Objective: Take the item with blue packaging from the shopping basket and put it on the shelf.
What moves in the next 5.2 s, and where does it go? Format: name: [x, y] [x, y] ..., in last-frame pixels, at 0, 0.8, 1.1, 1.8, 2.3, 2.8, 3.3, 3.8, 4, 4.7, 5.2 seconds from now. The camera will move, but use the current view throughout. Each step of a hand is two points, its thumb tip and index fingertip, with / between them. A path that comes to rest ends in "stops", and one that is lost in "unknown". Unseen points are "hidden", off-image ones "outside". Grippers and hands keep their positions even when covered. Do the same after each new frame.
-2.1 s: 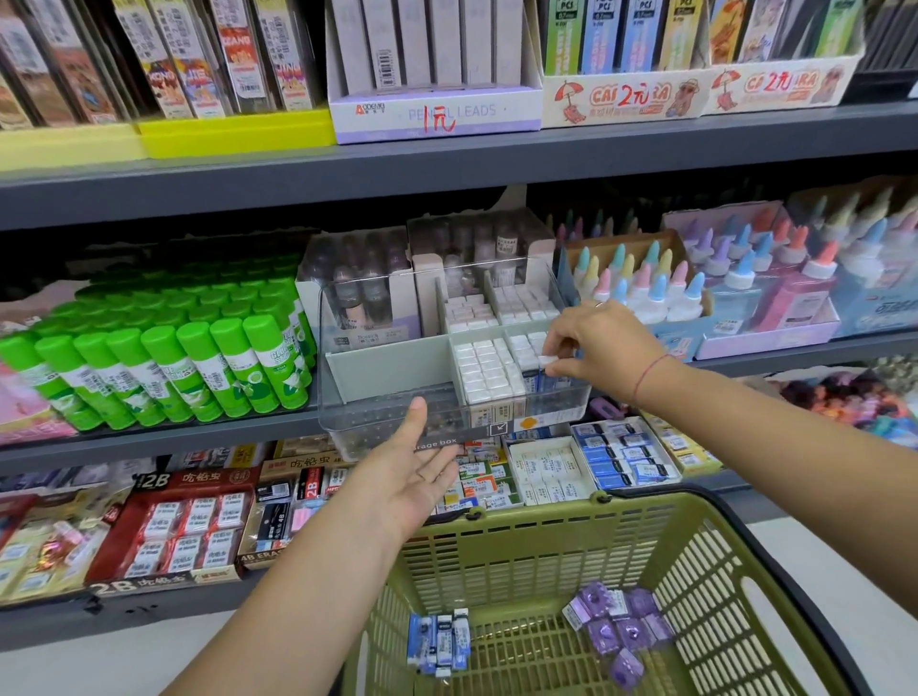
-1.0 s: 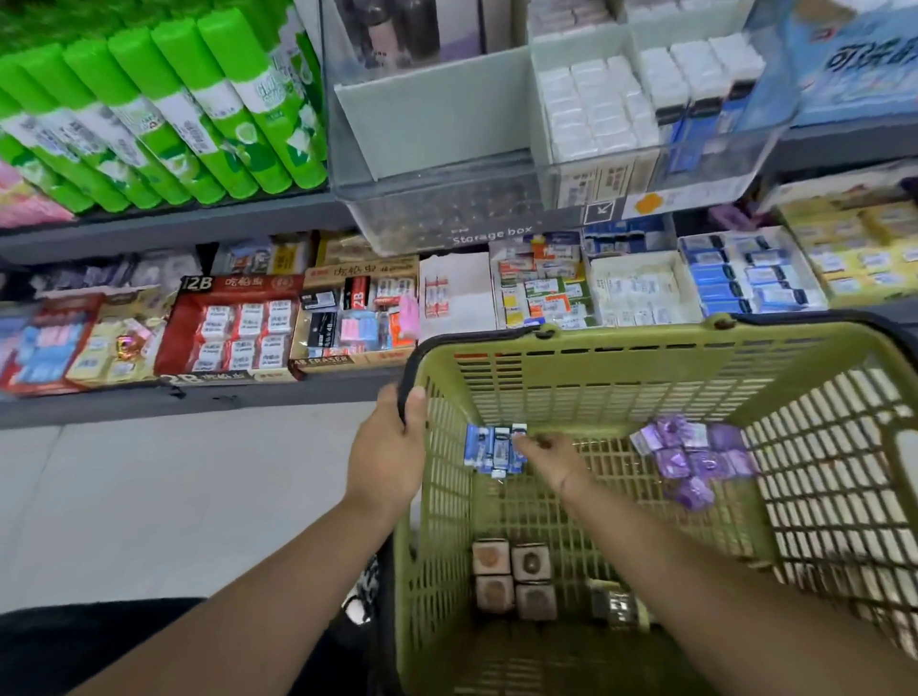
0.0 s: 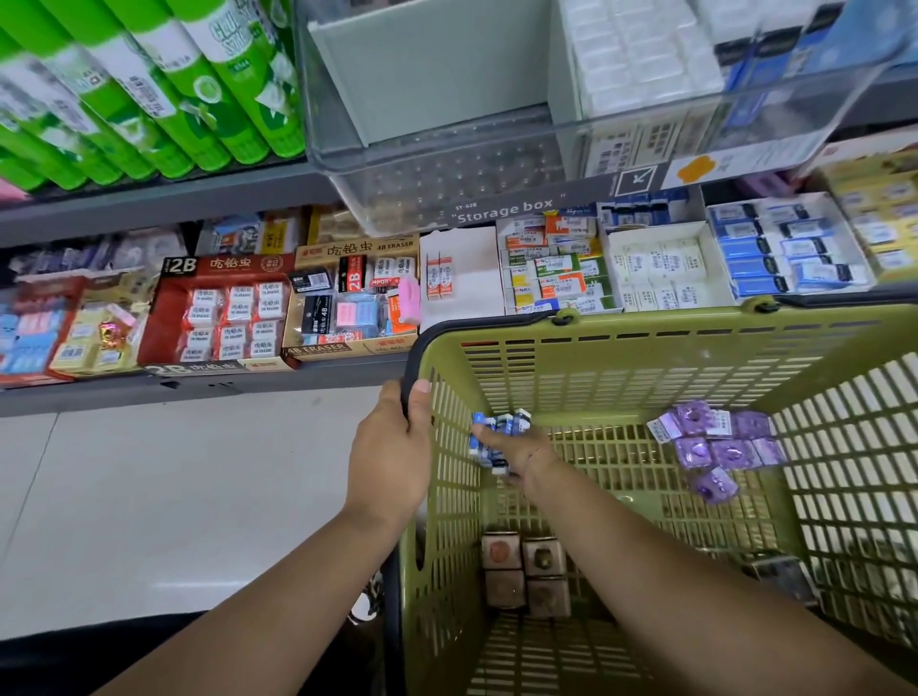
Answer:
blue and white eraser: [518, 423] [579, 432] [605, 442] hidden hidden outside [902, 3] hidden hidden hidden hidden
blue and white eraser: hidden [555, 426] [568, 411] [617, 308] [671, 221] [630, 223] [643, 224] [676, 258] [726, 177] [743, 71] hidden
blue and white eraser: hidden hidden hidden hidden [611, 266] [579, 258] [588, 261] [616, 218] [598, 204] [605, 232] [662, 198]
blue and white eraser: hidden hidden hidden hidden [636, 318] [603, 306] [609, 303] [609, 311] [599, 301] [605, 286] [609, 275]
left hand: [421, 377]/[425, 401] [420, 376]/[410, 387] [463, 357]/[439, 332] [622, 204]/[698, 226] [677, 183]/[727, 210] [653, 192]/[668, 214] [675, 197]/[670, 222] [716, 228]/[698, 200] [691, 197]/[677, 193] [618, 194]/[663, 221] [745, 146]/[708, 179]
right hand: [469, 424]/[511, 431] [540, 433]/[566, 420] [545, 428]/[554, 419] [633, 231]/[606, 202] outside outside [809, 27]/outside [639, 167]/[662, 191] [749, 117]/[740, 95] [734, 65]/[779, 21] [648, 134]/[644, 171]

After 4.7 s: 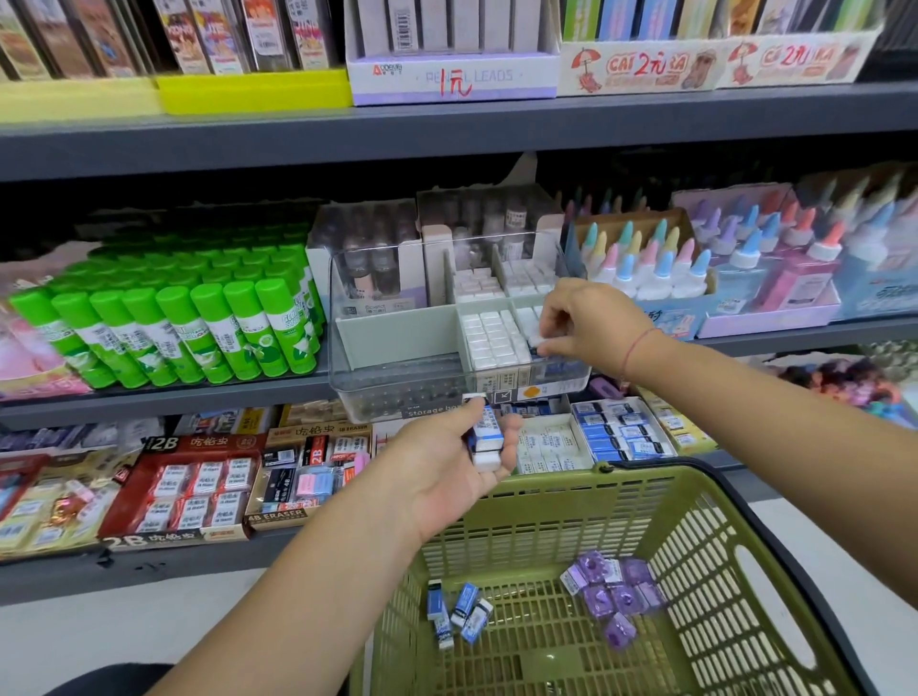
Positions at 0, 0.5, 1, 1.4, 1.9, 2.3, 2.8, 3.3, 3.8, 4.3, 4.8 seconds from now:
blue and white eraser: [483, 423] [500, 410] [569, 341] [559, 352] hidden hidden hidden hidden hidden hidden hidden
blue and white eraser: [486, 451] [481, 443] [480, 432] [485, 420] [496, 403] [513, 392] [583, 333] [578, 353] hidden hidden hidden
left hand: [487, 406]/[509, 418] [517, 396]/[521, 402] [492, 411]/[505, 415] [489, 397]/[506, 412] [502, 406]/[509, 396] [505, 386]/[510, 391] [461, 394]/[457, 348] [467, 404]/[457, 347] [397, 541]/[368, 493] [395, 533]/[355, 495] [393, 535]/[360, 505]
right hand: [539, 348]/[550, 336] [492, 386]/[494, 398] [573, 330]/[576, 324] [558, 347]/[567, 329] [548, 330]/[562, 330] [533, 395]/[536, 397] [575, 324]/[578, 315] [568, 342]/[581, 329] [468, 568]/[487, 557] [431, 581]/[457, 588] [420, 575]/[439, 589]

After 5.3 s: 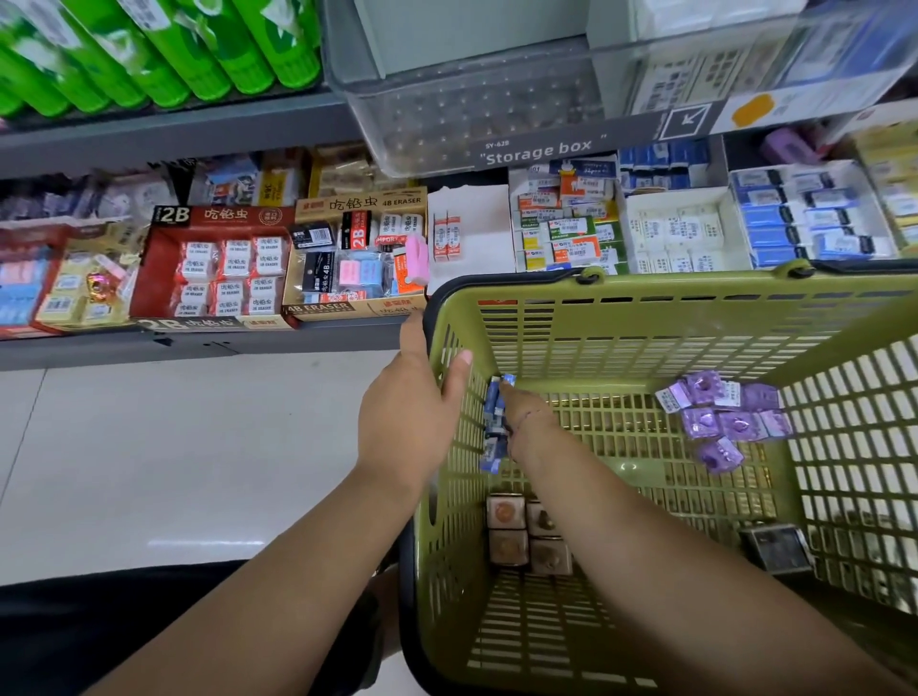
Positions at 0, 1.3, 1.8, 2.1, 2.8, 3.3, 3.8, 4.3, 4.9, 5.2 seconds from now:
blue and white eraser: hidden [508, 481] [544, 455] hidden hidden hidden hidden hidden hidden hidden
blue and white eraser: hidden hidden hidden hidden [879, 129] [818, 91] [810, 108] [806, 111] [859, 83] [831, 106]
blue and white eraser: hidden hidden hidden hidden hidden [738, 135] [723, 155] [744, 183] [736, 194] [726, 230]
blue and white eraser: hidden hidden hidden hidden hidden [695, 143] [683, 162] [686, 127] [689, 83] [679, 81]
left hand: [461, 345]/[415, 304] [461, 344]/[417, 309] [460, 340]/[414, 295] [528, 243]/[610, 278] [680, 56]/[764, 151] [690, 50]/[753, 114] [676, 72]/[752, 124] [733, 84]/[758, 121] [728, 88]/[739, 110] [705, 133]/[727, 138]
right hand: [497, 382]/[489, 400] [474, 438]/[496, 443] [512, 401]/[510, 406] [602, 285]/[578, 289] unknown

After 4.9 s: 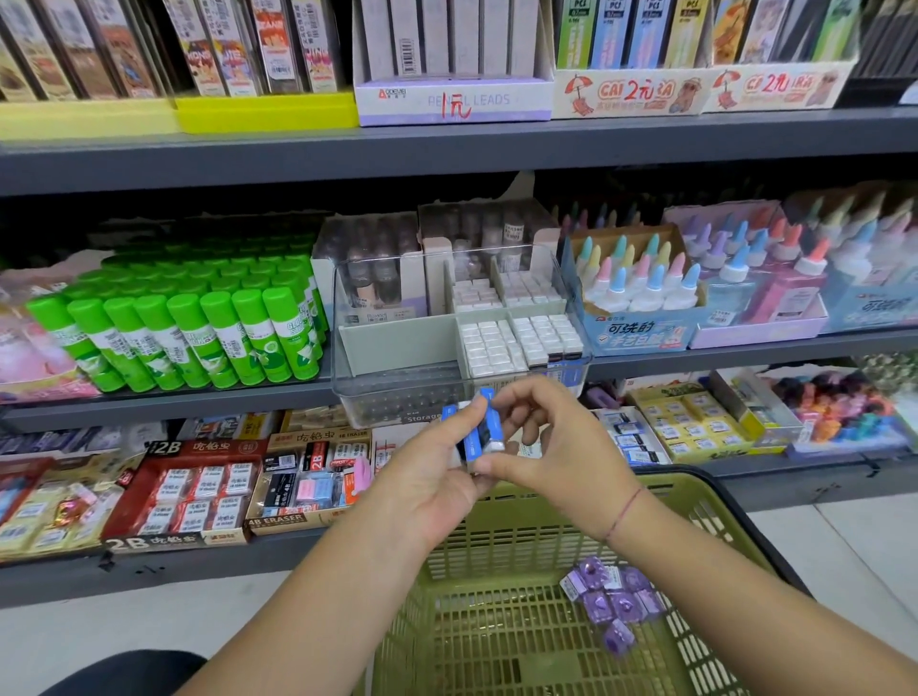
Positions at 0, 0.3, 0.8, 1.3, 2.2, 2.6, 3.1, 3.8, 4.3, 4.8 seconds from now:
blue and white eraser: [491, 420] [492, 423] [509, 410] [558, 357] hidden hidden hidden hidden hidden hidden
blue and white eraser: [472, 446] [476, 456] [478, 450] [481, 446] [505, 428] [545, 425] [581, 335] [580, 343] [579, 361] hidden
blue and white eraser: [450, 420] [448, 420] [444, 419] [445, 423] [464, 416] [500, 430] [433, 412] [453, 419] [480, 421] [500, 425]
left hand: [491, 404]/[505, 407] [490, 417]/[504, 417] [489, 406]/[498, 403] [480, 401]/[507, 419] [495, 401]/[526, 415] [528, 417]/[548, 421] [458, 400]/[475, 413] [474, 408]/[487, 430] [506, 432]/[518, 430] [508, 398]/[549, 426]
right hand: [472, 468]/[489, 407] [491, 459]/[494, 427] [529, 423]/[535, 416] [560, 342]/[557, 333] [506, 456]/[511, 413] [527, 439]/[520, 425] [584, 317]/[581, 322] [577, 332]/[573, 326] [576, 341]/[583, 349] [506, 441]/[499, 424]

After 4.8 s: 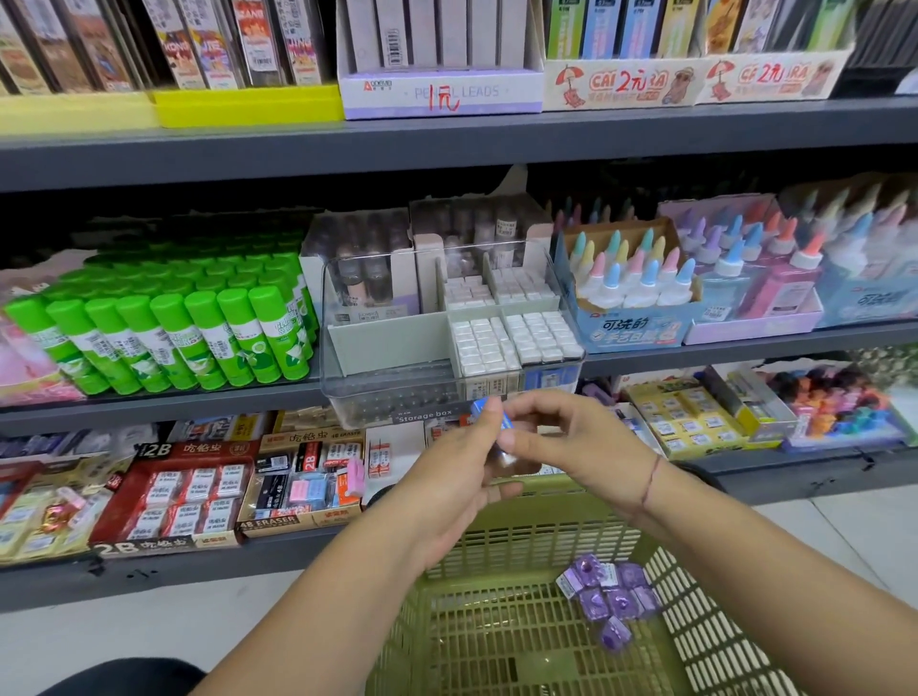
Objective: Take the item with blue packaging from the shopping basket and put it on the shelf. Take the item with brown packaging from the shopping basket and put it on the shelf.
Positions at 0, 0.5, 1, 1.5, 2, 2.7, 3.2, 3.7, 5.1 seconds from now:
blue and white eraser: [492, 425] [587, 318] [564, 340] [553, 352] [538, 345] [535, 361] hidden hidden hidden
left hand: [499, 397]/[542, 425] [364, 383]/[327, 408] [379, 380]/[350, 390] [381, 382]/[356, 389] [382, 383]/[351, 391] [382, 384]/[356, 395] [381, 383]/[353, 395] [381, 382]/[357, 395] [362, 549]/[364, 560]
right hand: [498, 442]/[491, 423] [591, 319]/[581, 310] [566, 333]/[557, 327] [552, 342]/[547, 331] [536, 329]/[532, 320] [535, 348]/[534, 331] [539, 380]/[536, 356] [541, 376]/[538, 364] outside

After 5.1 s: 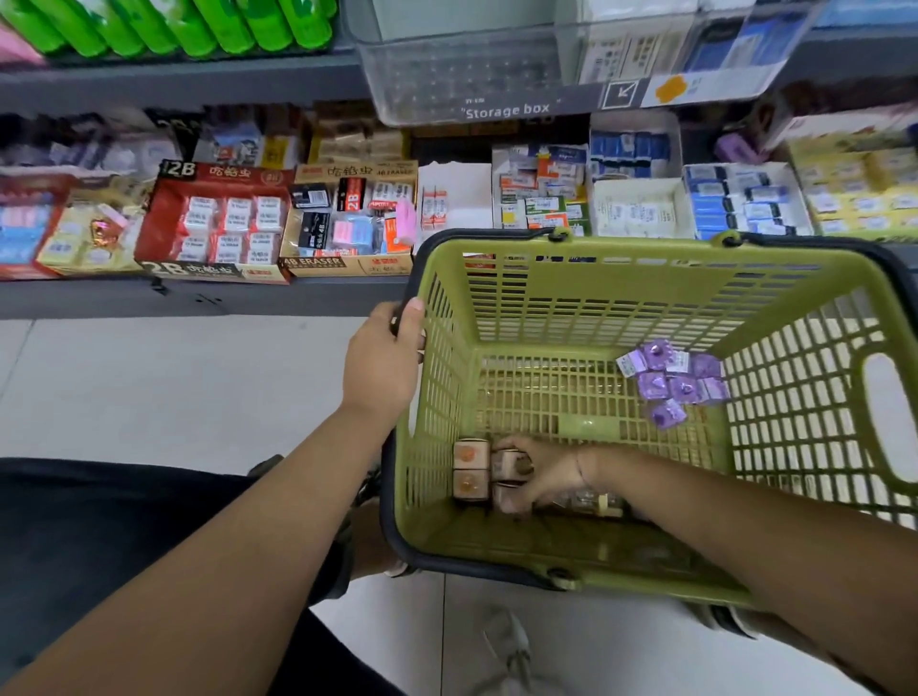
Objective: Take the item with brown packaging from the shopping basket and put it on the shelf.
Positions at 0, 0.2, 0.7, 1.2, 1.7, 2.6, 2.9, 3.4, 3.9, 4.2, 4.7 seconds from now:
small brown cube-shaped item: [509, 464] [510, 466] [528, 462] hidden hidden outside outside outside outside outside hidden
small brown cube-shaped item: [509, 498] [509, 498] [530, 494] [577, 247] outside [343, 47] [343, 39] [341, 35] [332, 35] [332, 32] outside
left hand: [412, 297]/[415, 310] [411, 297]/[416, 310] [413, 298]/[397, 303] [649, 310]/[637, 156] outside outside/[351, 27] outside/[354, 22] outside/[354, 21] outside/[340, 20] outside/[337, 8] outside
right hand: [500, 510]/[492, 448] [505, 513]/[490, 452] [532, 502]/[505, 448] [649, 181]/[551, 181] outside outside outside outside outside outside outside

